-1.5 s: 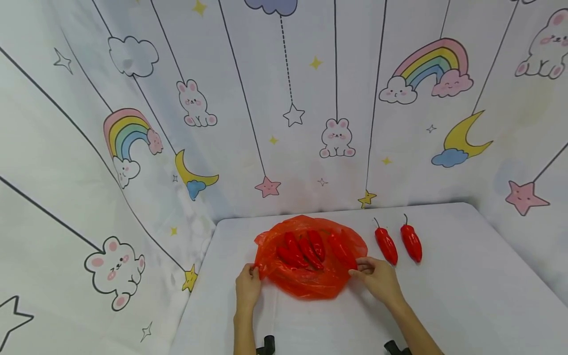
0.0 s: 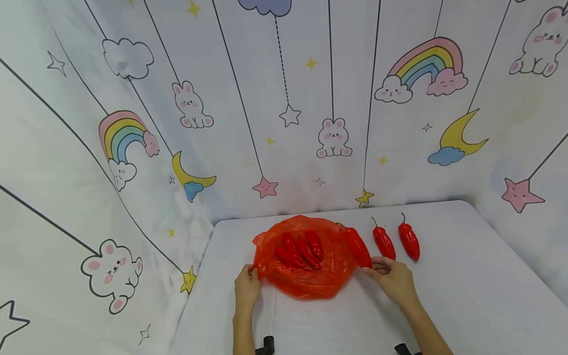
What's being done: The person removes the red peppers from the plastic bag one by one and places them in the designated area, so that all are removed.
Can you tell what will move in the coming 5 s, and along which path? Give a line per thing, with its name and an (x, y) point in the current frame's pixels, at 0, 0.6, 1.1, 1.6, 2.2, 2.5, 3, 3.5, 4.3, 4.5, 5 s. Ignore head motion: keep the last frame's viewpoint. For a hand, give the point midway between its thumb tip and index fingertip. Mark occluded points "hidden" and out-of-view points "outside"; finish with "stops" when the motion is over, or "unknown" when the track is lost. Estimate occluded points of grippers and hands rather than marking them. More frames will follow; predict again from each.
red pepper: (358, 248) (366, 245) (371, 246) (375, 248) (383, 246) stops
red pepper: (383, 244) (383, 244) (383, 244) (388, 241) (396, 242) stops
right hand: (370, 266) (377, 264) (383, 265) (386, 266) (392, 264) (393, 265) (393, 267) (390, 269) (366, 256) (355, 257) (333, 261)

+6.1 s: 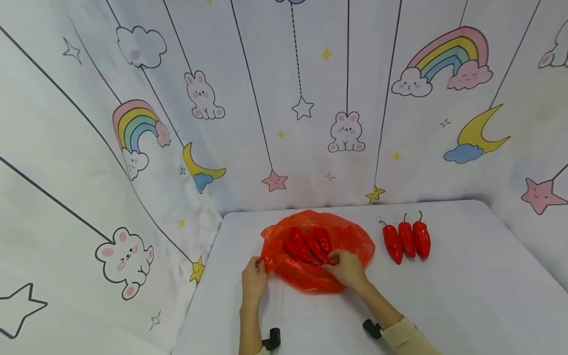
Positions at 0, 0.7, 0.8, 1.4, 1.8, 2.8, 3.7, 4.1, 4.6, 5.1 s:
red pepper: (315, 247) (315, 247) (315, 247) (315, 246) (316, 248) (315, 249) (319, 247) (321, 245) (323, 243) (327, 243)
right hand: (328, 265) (326, 263) (325, 263) (326, 263) (329, 262) (331, 265) (337, 263) (339, 263) (343, 262) (348, 261)

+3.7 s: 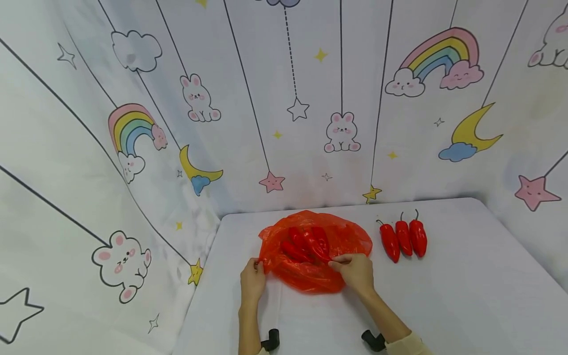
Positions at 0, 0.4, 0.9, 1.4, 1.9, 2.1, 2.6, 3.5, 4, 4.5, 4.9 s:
red pepper: (317, 248) (318, 245) (321, 243) (324, 243) (332, 244) (338, 243) (350, 237) (366, 237) (372, 239) (377, 241) (378, 245)
right hand: (334, 263) (336, 262) (340, 261) (345, 261) (353, 261) (358, 259) (369, 256) (383, 256) (387, 259) (392, 259) (395, 261)

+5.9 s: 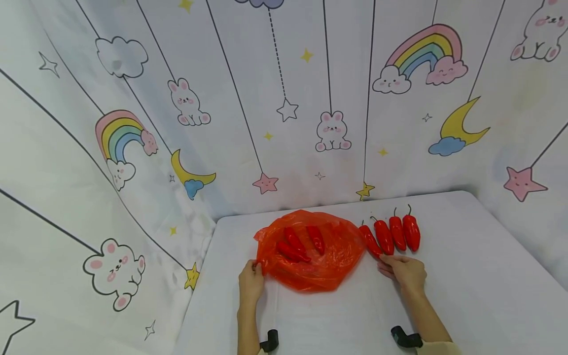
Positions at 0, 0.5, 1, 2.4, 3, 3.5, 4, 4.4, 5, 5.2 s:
right hand: (386, 256) (383, 256) (381, 255) (330, 255) (320, 263) (316, 267) stops

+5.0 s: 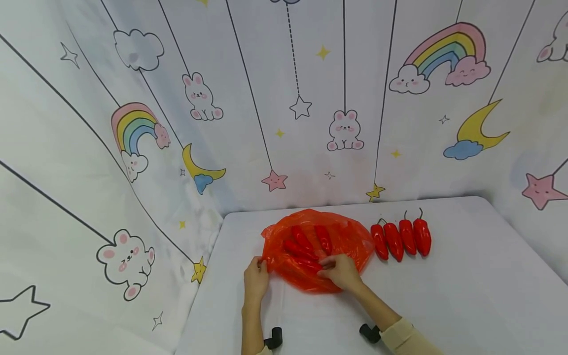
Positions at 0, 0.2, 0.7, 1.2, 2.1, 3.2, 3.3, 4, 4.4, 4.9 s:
red pepper: (304, 263) (306, 262) (310, 259) (313, 257) (318, 253) (334, 249) (337, 248) (352, 246) (358, 249) (369, 253)
right hand: (320, 270) (321, 268) (326, 264) (330, 264) (334, 260) (351, 259) (355, 260) (369, 262) (375, 263) (385, 268)

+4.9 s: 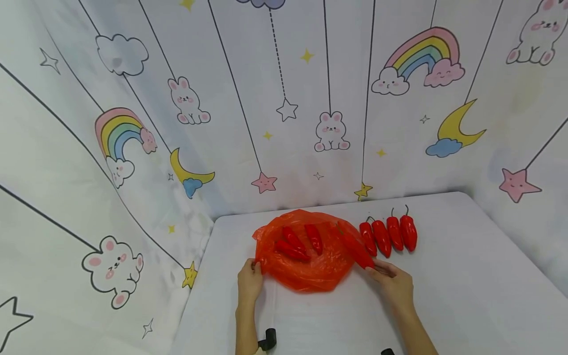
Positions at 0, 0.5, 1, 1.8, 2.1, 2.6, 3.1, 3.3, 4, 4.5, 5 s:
red pepper: (358, 250) (369, 254) (386, 255) (408, 258) (413, 261) (418, 264) (418, 268) (418, 270) (420, 269) (417, 265) (417, 265)
right hand: (373, 265) (384, 270) (400, 269) (421, 273) (425, 276) (431, 280) (434, 283) (435, 285) (441, 285) (444, 276) (417, 256)

